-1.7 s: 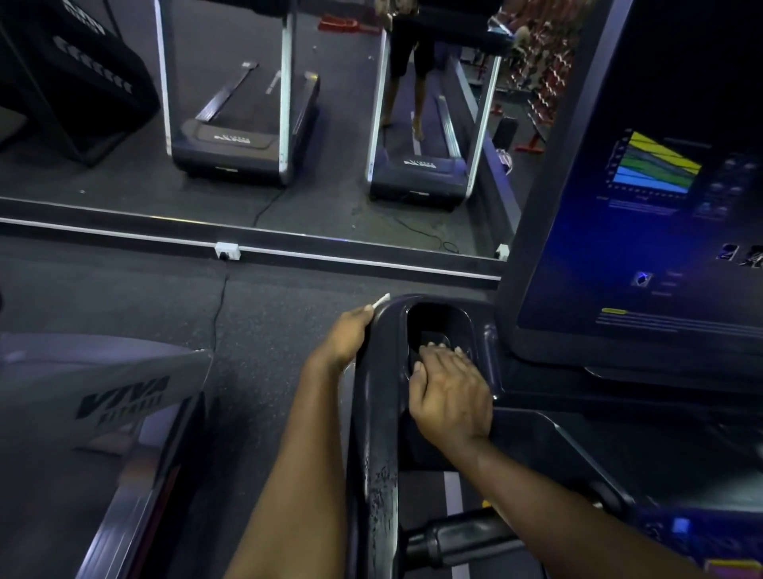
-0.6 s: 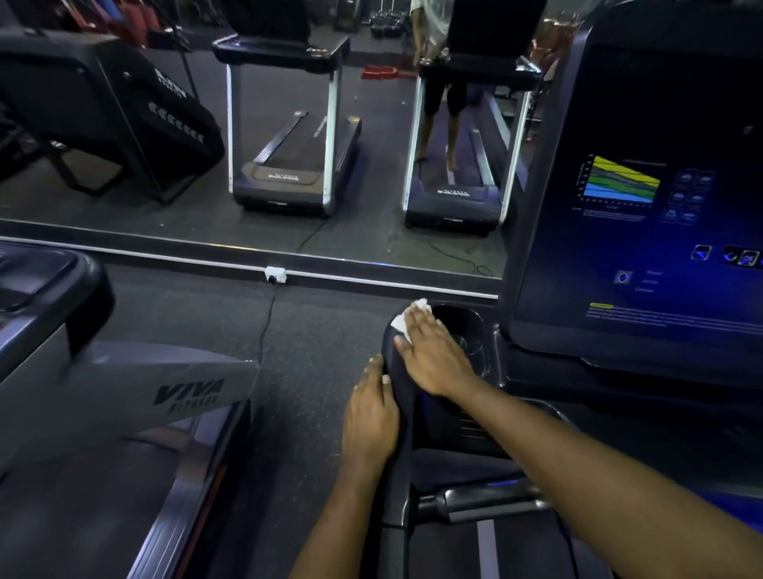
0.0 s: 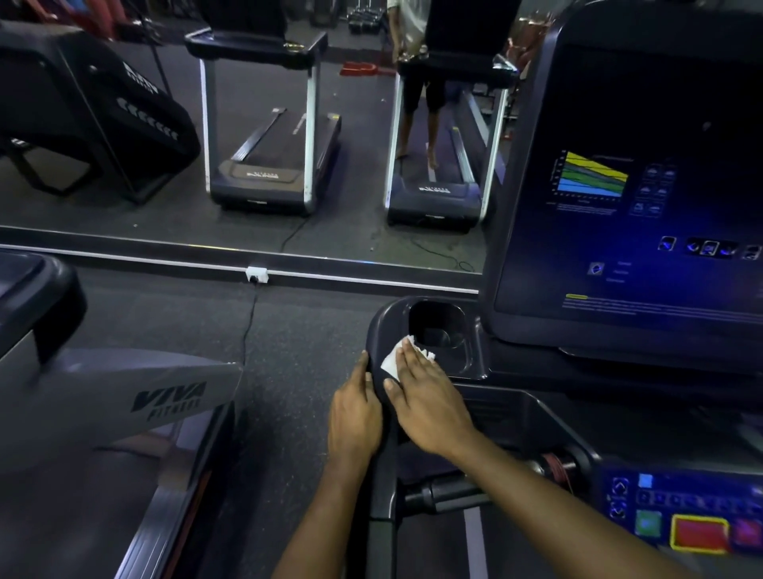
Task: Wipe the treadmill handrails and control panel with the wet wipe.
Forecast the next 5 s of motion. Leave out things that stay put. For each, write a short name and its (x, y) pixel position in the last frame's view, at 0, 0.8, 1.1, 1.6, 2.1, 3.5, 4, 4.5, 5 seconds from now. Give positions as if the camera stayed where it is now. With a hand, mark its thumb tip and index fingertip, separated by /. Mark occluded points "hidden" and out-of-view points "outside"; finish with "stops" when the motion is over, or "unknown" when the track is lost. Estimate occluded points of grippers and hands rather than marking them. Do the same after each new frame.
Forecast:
white wet wipe: (405, 357) (460, 335) (460, 299) (417, 300) (396, 308) (421, 345) (405, 306) (405, 307) (456, 328)
left hand: (364, 374)/(363, 350) (367, 375)/(364, 350) (365, 372)/(362, 347) (365, 368)/(362, 344) (361, 374)/(366, 364) stops
right hand: (390, 377)/(402, 341) (422, 344)/(467, 328) (427, 301)/(481, 299) (384, 304)/(407, 292) (378, 318)/(402, 301) (390, 355)/(409, 339) (384, 288)/(406, 305) (377, 292)/(400, 312) (411, 333)/(438, 353)

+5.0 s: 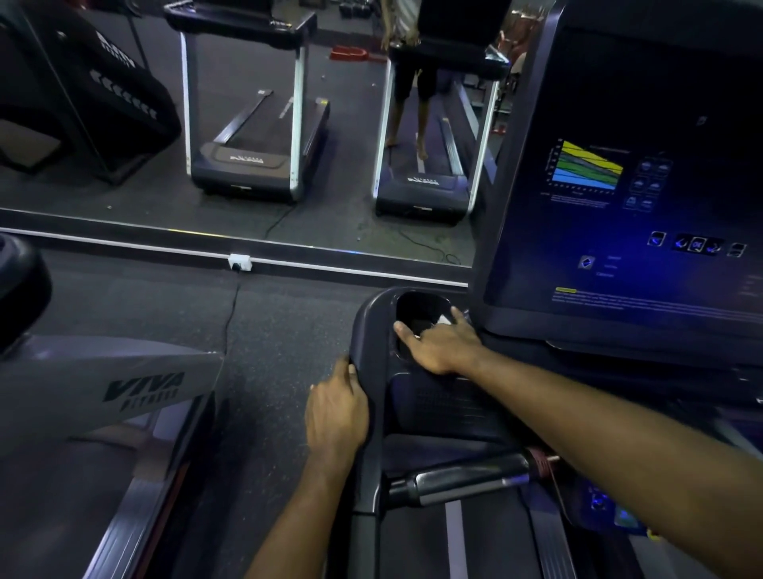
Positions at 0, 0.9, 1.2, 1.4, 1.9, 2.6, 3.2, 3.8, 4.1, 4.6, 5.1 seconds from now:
white wet wipe: (444, 320) (398, 308) (438, 320) (430, 313) (423, 321) (412, 333) (399, 408) (504, 406) (498, 414) (420, 418) (405, 408)
left hand: (349, 364)/(352, 356) (346, 366)/(349, 355) (346, 366)/(349, 359) (346, 367)/(349, 364) (343, 366)/(351, 370) (341, 369)/(349, 373) (333, 423)/(348, 404) (349, 445)/(341, 410) (352, 443)/(346, 408) (350, 447)/(344, 409) (340, 447)/(340, 421)
right hand: (397, 324)/(424, 344) (369, 303)/(399, 308) (396, 344)/(429, 328) (395, 331)/(432, 305) (382, 298)/(411, 319) (419, 341)/(411, 340) (372, 402)/(386, 397) (467, 369)/(494, 404) (474, 375)/(486, 415) (412, 386)/(400, 417) (379, 396)/(387, 393)

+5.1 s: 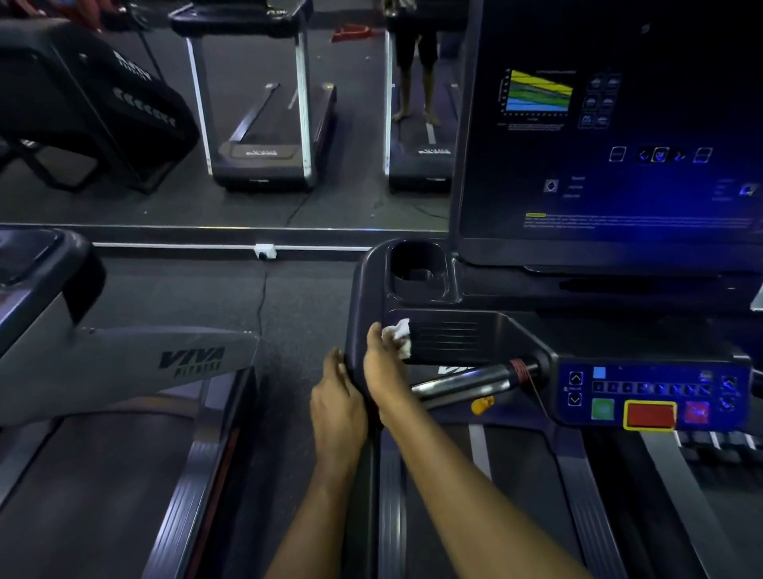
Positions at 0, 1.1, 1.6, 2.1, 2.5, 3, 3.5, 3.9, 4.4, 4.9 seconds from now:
white wet wipe: (398, 337) (361, 382) (392, 350) (396, 341) (413, 350) (388, 398) (417, 391) (440, 386) (441, 385) (408, 397)
left hand: (340, 364)/(340, 347) (329, 414)/(335, 407) (341, 409)/(347, 401) (340, 405)/(346, 401) (338, 408)/(346, 405) (339, 408)/(345, 406) (342, 407)/(345, 403) (344, 407)/(344, 408) stops
right hand: (372, 324)/(384, 328) (347, 422)/(346, 387) (366, 330)/(378, 345) (352, 338)/(386, 335) (426, 363)/(421, 336) (398, 427)/(390, 393) (400, 433)/(393, 384) (460, 413)/(451, 385) (458, 422)/(450, 372) (415, 453)/(403, 390)

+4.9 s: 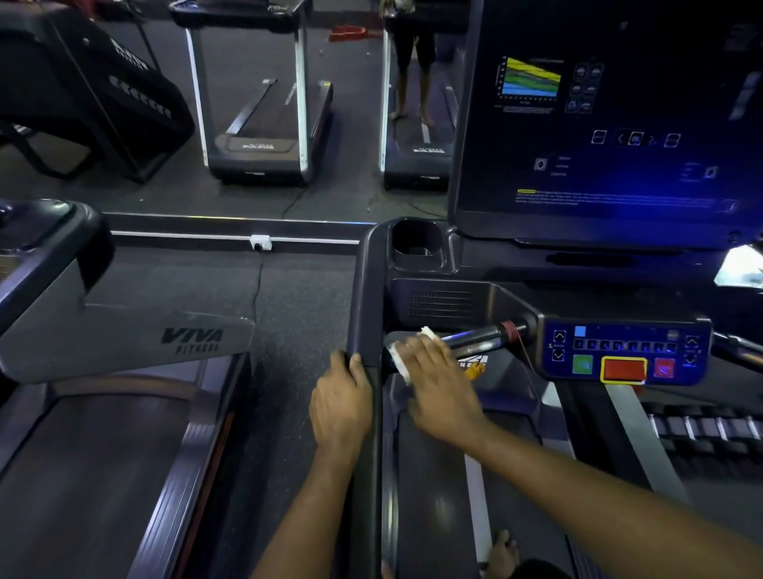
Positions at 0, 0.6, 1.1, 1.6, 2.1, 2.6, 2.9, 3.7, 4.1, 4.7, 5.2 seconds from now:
white wet wipe: (409, 353) (464, 349) (498, 341) (404, 363) (453, 366) (524, 304) (508, 287) (610, 291) (611, 296) (657, 290) (662, 296)
left hand: (354, 354)/(353, 362) (353, 355)/(351, 362) (355, 354)/(354, 363) (355, 354)/(353, 364) (358, 351)/(356, 353) (455, 319)/(450, 325) (484, 317)/(474, 332) (500, 307)/(491, 329) (498, 309)/(490, 333) (493, 313)/(490, 337) (500, 311)/(495, 338)
right hand: (414, 403)/(404, 347) (421, 347)/(483, 346) (481, 311)/(479, 321) (411, 344)/(404, 347) (462, 362)/(458, 359) (525, 321)/(521, 294) (508, 297)/(497, 290) (592, 291)/(589, 284) (605, 297)/(593, 288) (637, 287)/(650, 282) (634, 294)/(667, 290)

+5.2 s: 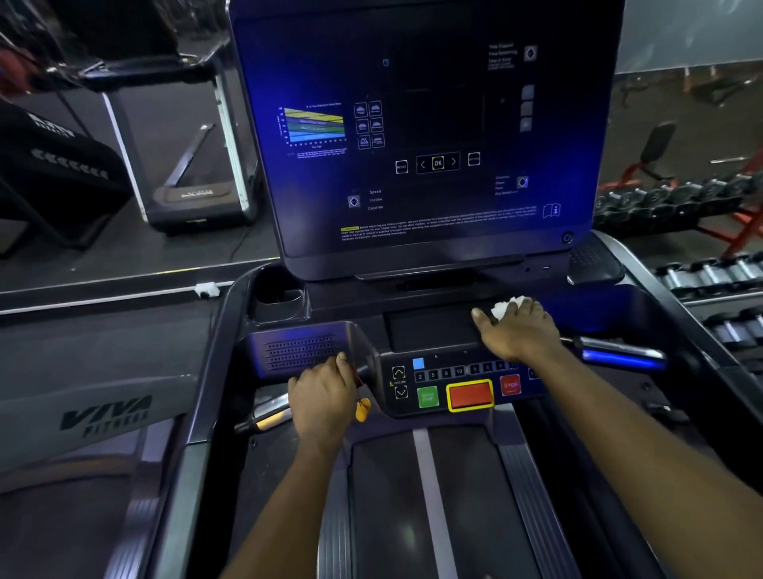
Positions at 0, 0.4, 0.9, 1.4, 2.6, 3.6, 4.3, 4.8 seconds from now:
white wet wipe: (508, 308) (514, 332) (524, 367) (524, 375) (454, 364) (417, 369) (397, 400) (472, 375)
right hand: (477, 312)/(518, 299) (495, 304)/(529, 319) (485, 380)/(533, 369) (485, 377)/(534, 375) (418, 379)/(466, 354) (394, 399)/(424, 355) (369, 424)/(404, 388) (434, 376)/(489, 376)

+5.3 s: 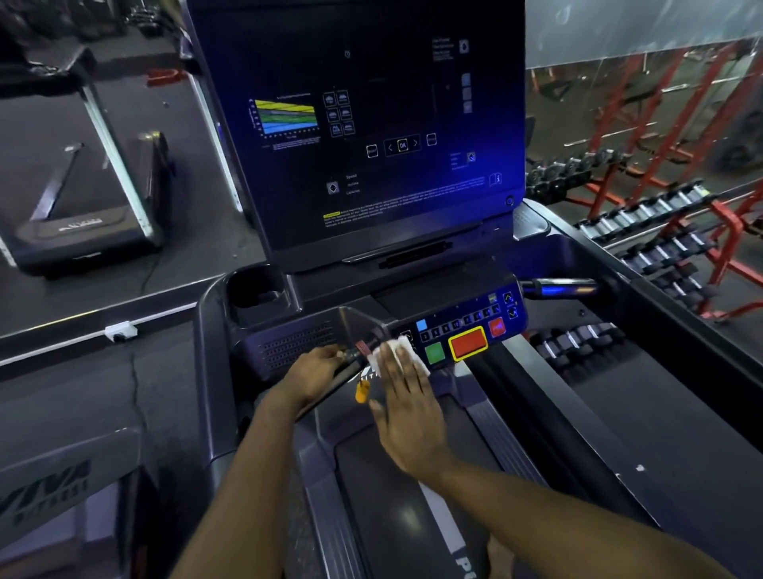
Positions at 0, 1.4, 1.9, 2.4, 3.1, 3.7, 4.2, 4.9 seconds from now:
white wet wipe: (399, 356) hidden (524, 331) (530, 305) (500, 250) (510, 220) (472, 241) (406, 259)
left hand: (349, 357)/(350, 358) (349, 333)/(347, 344) (387, 321)/(364, 310) (394, 317)/(365, 307) (384, 277)/(376, 272) (375, 249)/(384, 229) (347, 247)/(355, 229) (283, 260)/(297, 230)
right hand: (377, 391)/(387, 346) (507, 335)/(472, 321) (563, 313)/(513, 303) (519, 305)/(507, 308) (509, 246)/(501, 245) (474, 241)/(507, 224) (430, 258)/(462, 245) (357, 285)/(398, 266)

